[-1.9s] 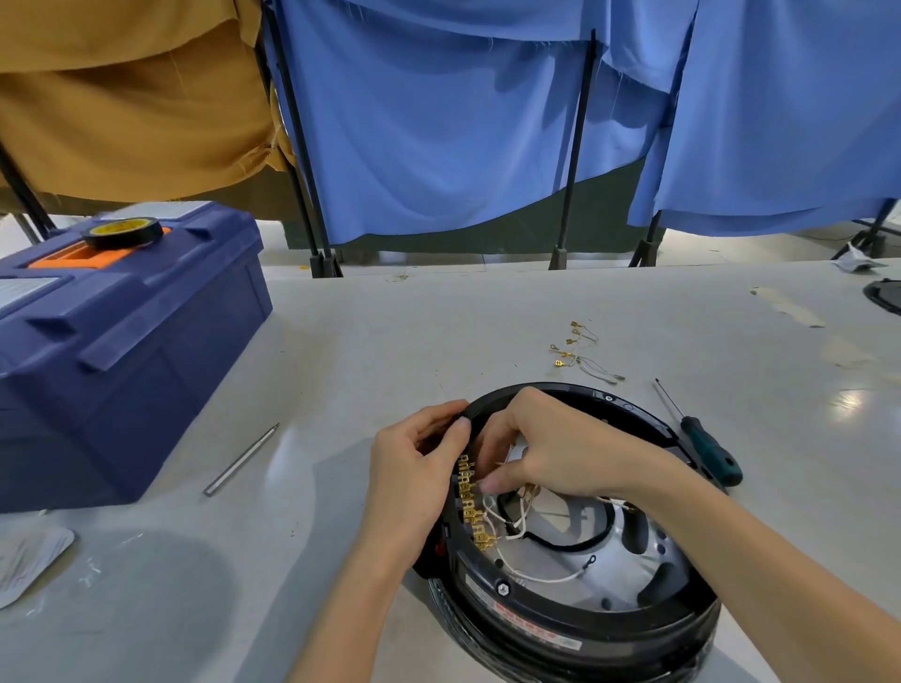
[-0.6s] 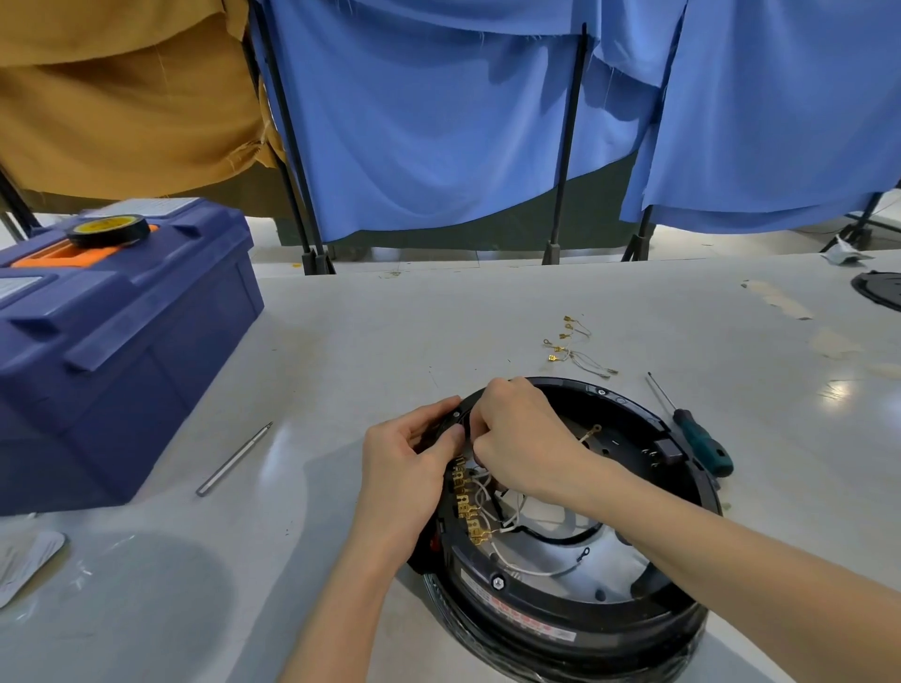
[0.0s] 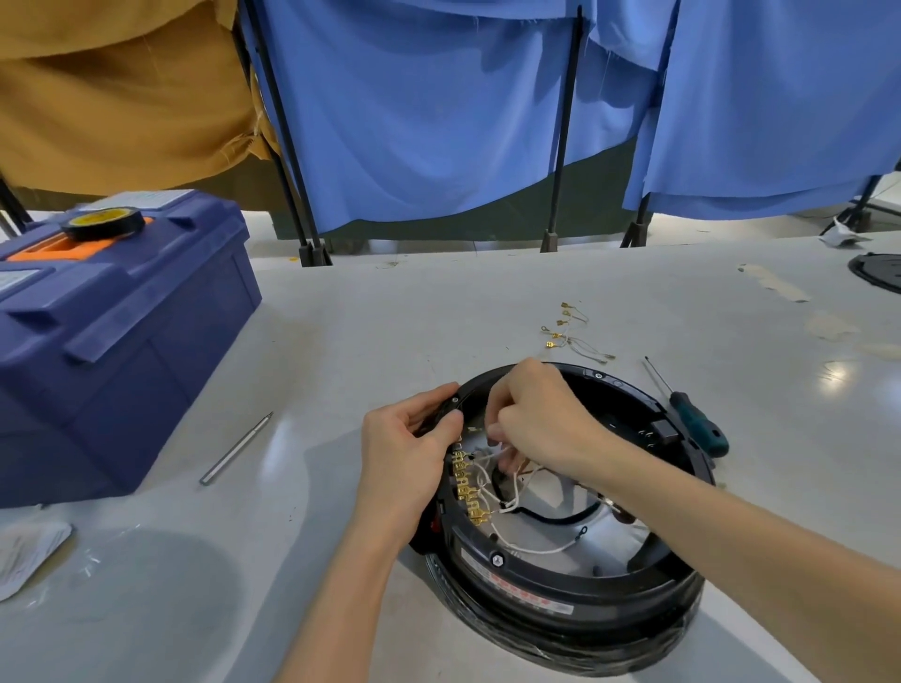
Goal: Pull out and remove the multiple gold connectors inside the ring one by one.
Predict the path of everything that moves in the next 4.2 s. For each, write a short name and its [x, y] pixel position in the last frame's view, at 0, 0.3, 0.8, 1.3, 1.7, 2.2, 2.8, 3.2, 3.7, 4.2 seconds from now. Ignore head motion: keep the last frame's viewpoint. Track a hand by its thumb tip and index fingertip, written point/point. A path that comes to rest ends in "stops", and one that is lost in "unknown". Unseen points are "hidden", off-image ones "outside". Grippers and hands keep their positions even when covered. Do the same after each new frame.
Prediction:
round black ring housing: [569, 510] [569, 510] [571, 494] [572, 491] [570, 496] [570, 505] stops
white wire with gold connectors: [498, 449] [503, 404] [608, 304] [578, 346] stops
white wire with gold connectors: hidden [494, 451] [494, 451] [494, 451] [494, 451] [478, 468] [477, 469] [478, 468] [480, 460] [496, 462]
right hand: [509, 423]/[495, 437] [497, 379]/[492, 385] [601, 269]/[602, 269] [586, 326]/[575, 312] [515, 338]/[513, 335] [467, 469]/[470, 465] [475, 472]/[482, 476] [484, 476]/[497, 477] [475, 464]/[478, 465] [468, 495]/[473, 491]

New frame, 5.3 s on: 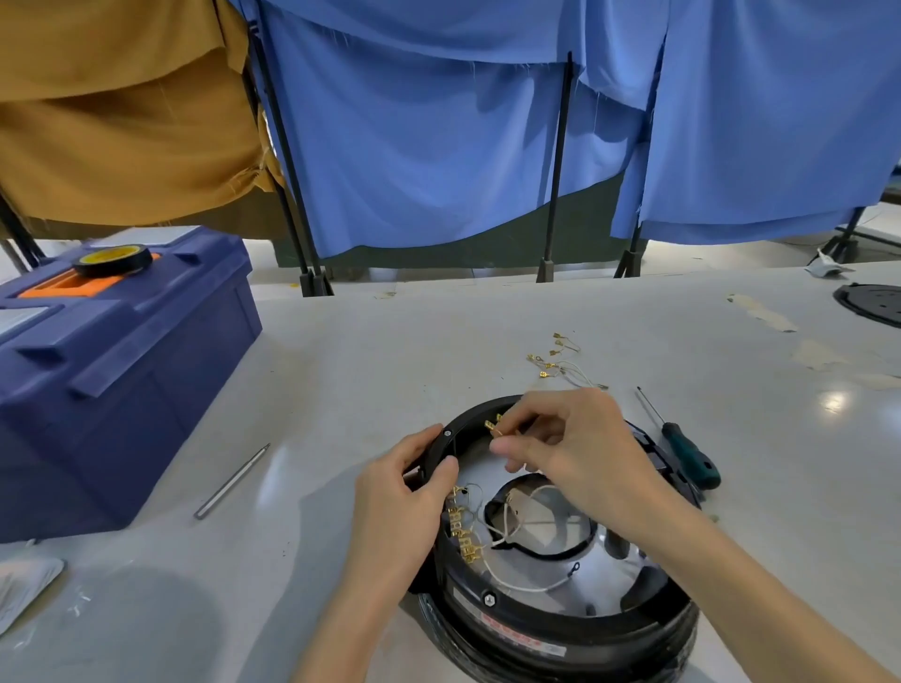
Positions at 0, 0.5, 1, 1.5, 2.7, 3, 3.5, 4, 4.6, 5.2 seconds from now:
round black ring housing: [560, 538] [561, 524] [562, 517] [559, 544] [555, 544] [555, 528] [560, 515] [555, 528] [556, 534] [554, 537]
white wire with gold connectors: [507, 437] [576, 340] [567, 354] hidden hidden hidden hidden hidden hidden hidden
white wire with gold connectors: [504, 521] [504, 521] [504, 521] [487, 521] [509, 436] [605, 334] [584, 353] [582, 349] [587, 357] [594, 368]
left hand: [452, 456]/[450, 421] [460, 437]/[466, 410] [460, 438]/[464, 409] [450, 455]/[449, 420] [442, 463]/[446, 426] [458, 437]/[463, 404] [454, 449]/[465, 410] stops
right hand: [490, 445]/[498, 444] [567, 334]/[571, 339] [587, 349]/[556, 344] [484, 504]/[479, 499] [493, 446]/[509, 450] [594, 337]/[595, 340] [600, 356]/[589, 351] [598, 346]/[580, 346] [514, 384]/[512, 385] [472, 496]/[468, 500]

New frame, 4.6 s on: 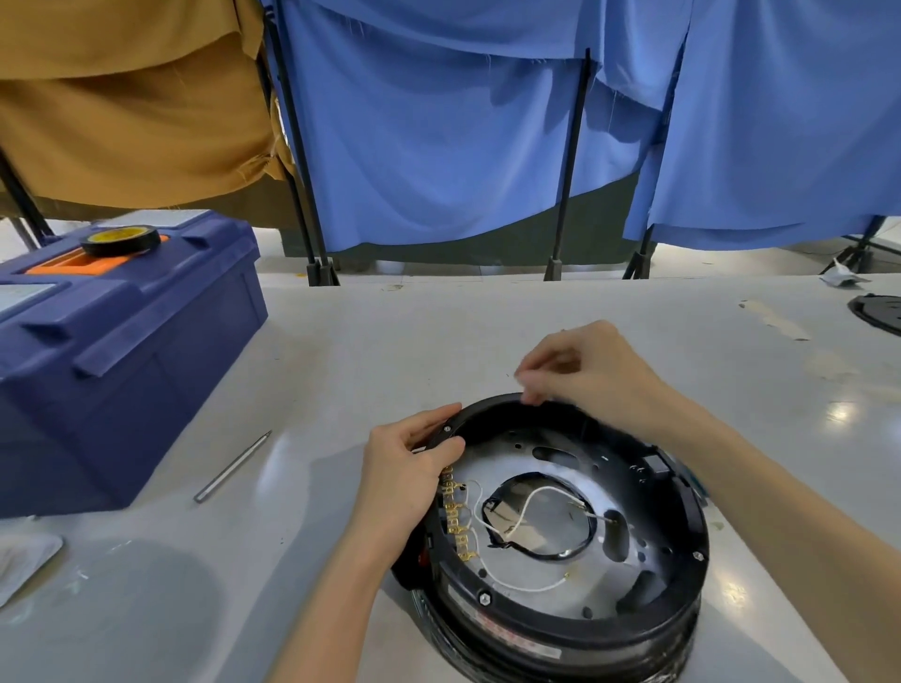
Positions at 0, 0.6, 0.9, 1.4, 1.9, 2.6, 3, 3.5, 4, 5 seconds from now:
bunch of white wires with gold connectors: [503, 538] [499, 538] [498, 543] [497, 550] [498, 547] [501, 550] [499, 558] [503, 557] [501, 556] [505, 572]
left hand: [461, 443]/[464, 404] [456, 447]/[464, 405] [456, 450]/[464, 407] [452, 455]/[463, 406] [454, 454]/[465, 406] [453, 456]/[464, 406] [455, 454]/[464, 407] [453, 453]/[462, 409] [460, 440]/[459, 405] [443, 458]/[463, 409]
right hand: [521, 381]/[518, 382] [473, 493]/[470, 496] [471, 499]/[472, 495] [475, 502]/[482, 491] [464, 505]/[468, 492] [466, 510]/[470, 511] [466, 511]/[467, 519] [464, 513]/[474, 516] [456, 516]/[458, 504] [459, 546]/[469, 551]

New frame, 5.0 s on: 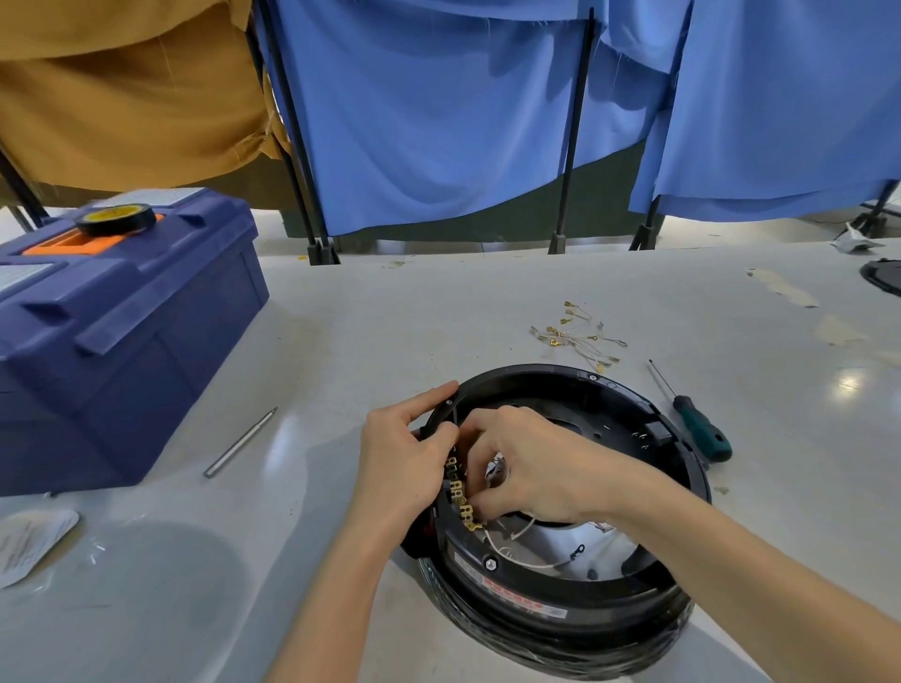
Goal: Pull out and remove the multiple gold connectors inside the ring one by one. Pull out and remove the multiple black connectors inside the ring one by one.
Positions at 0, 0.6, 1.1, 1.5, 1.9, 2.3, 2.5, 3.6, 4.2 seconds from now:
round black ring housing: [560, 510] [560, 509] [561, 509] [561, 510] [561, 509] [559, 508] [558, 507] [560, 475] [532, 491]
bunch of white wires with gold connectors: [510, 537] [512, 542] [513, 537] [507, 510] [507, 505] [517, 508] [525, 454] [591, 340] [591, 340]
left hand: [447, 428]/[466, 380] [448, 428]/[465, 378] [446, 427]/[463, 381] [451, 427]/[463, 381] [451, 430]/[466, 380] [448, 433]/[468, 382] [448, 432]/[470, 383] [487, 374]/[499, 355] [469, 377]/[487, 366]
right hand: [464, 511]/[474, 517] [476, 513]/[492, 518] [463, 508]/[471, 510] [475, 530]/[466, 529] [477, 536]/[491, 536] [498, 531]/[510, 539] [495, 476]/[504, 470] [584, 291]/[581, 280] [563, 374]/[535, 359]

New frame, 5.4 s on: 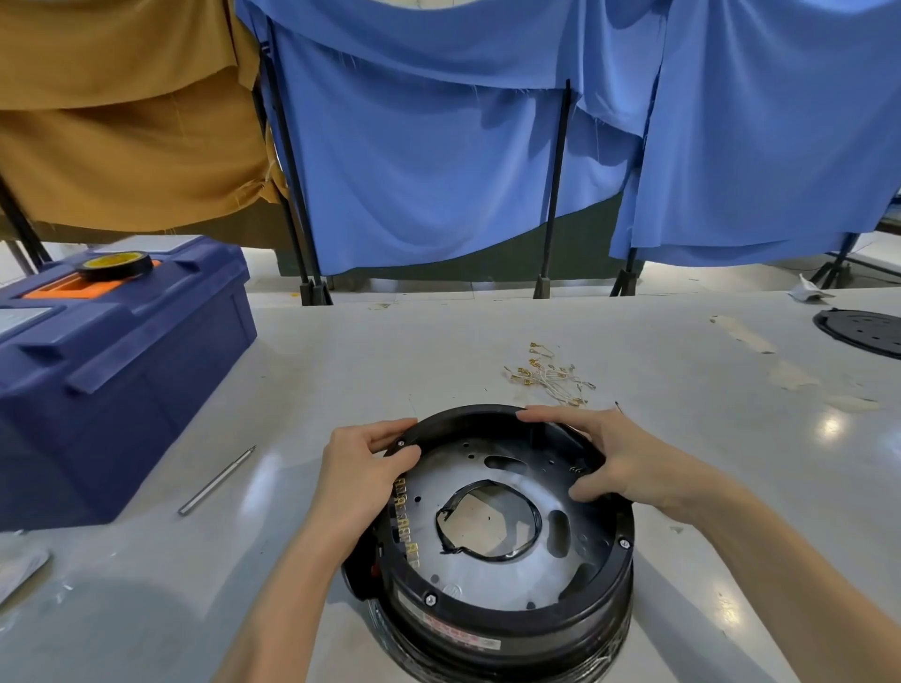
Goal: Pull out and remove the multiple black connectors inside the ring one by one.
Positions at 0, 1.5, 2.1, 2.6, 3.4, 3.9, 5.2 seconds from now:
round black ring housing: [496, 538] [496, 532] [494, 535] [493, 537] [489, 535] [488, 537] [487, 518]
small black socket connector: hidden hidden hidden hidden [580, 453] [581, 449] [557, 393]
left hand: [418, 451]/[426, 421] [479, 440]/[469, 376] [478, 441]/[466, 377] [478, 444]/[466, 381] [547, 439]/[558, 428] [556, 432]/[558, 420] [546, 416]/[543, 360]
right hand: [577, 496]/[513, 421] [566, 449]/[550, 454] [574, 451]/[565, 447] [566, 437]/[574, 448] [558, 483]/[560, 464] [585, 468]/[582, 476] [554, 401]/[549, 407]

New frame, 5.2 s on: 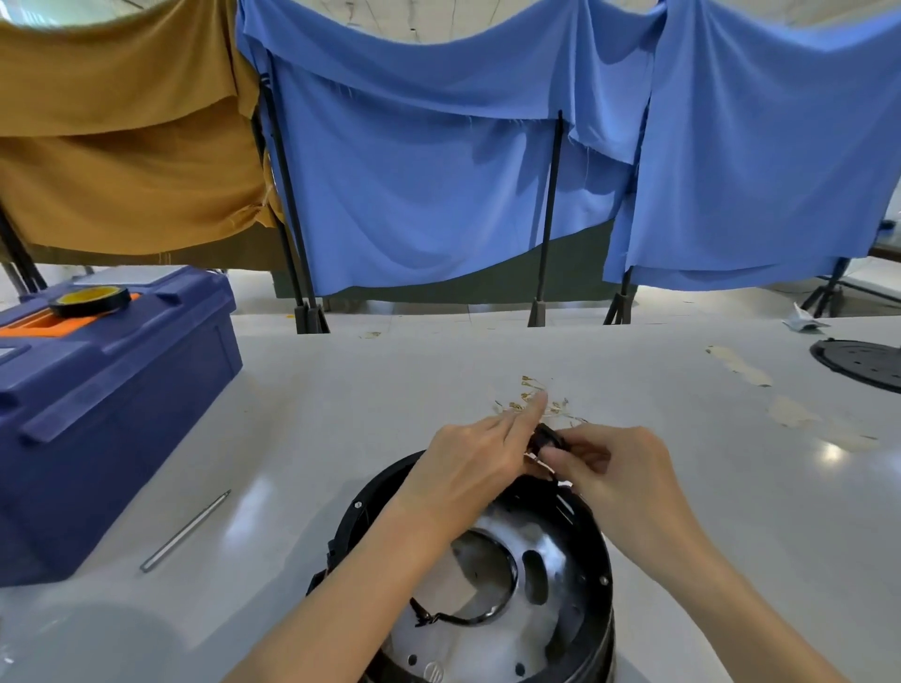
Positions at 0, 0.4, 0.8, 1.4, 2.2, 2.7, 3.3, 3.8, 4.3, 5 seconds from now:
round black ring housing: [472, 577] [477, 570] [479, 568] [482, 586] [538, 597] [542, 601] [544, 610] [541, 611] stops
left hand: [536, 462]/[531, 403] [460, 462]/[442, 455] [450, 448]/[446, 457] [435, 461]/[427, 446] [407, 491]/[433, 496] [395, 527]/[415, 510] [392, 524]/[420, 517] [387, 534]/[424, 509] stops
right hand: [543, 449]/[538, 456] [557, 446]/[561, 443] [558, 433]/[558, 430] [505, 470]/[487, 438] [435, 530]/[454, 539] [438, 518]/[461, 530] [443, 517]/[437, 524] [450, 524]/[465, 532] [454, 526]/[447, 529] [448, 525]/[460, 533]

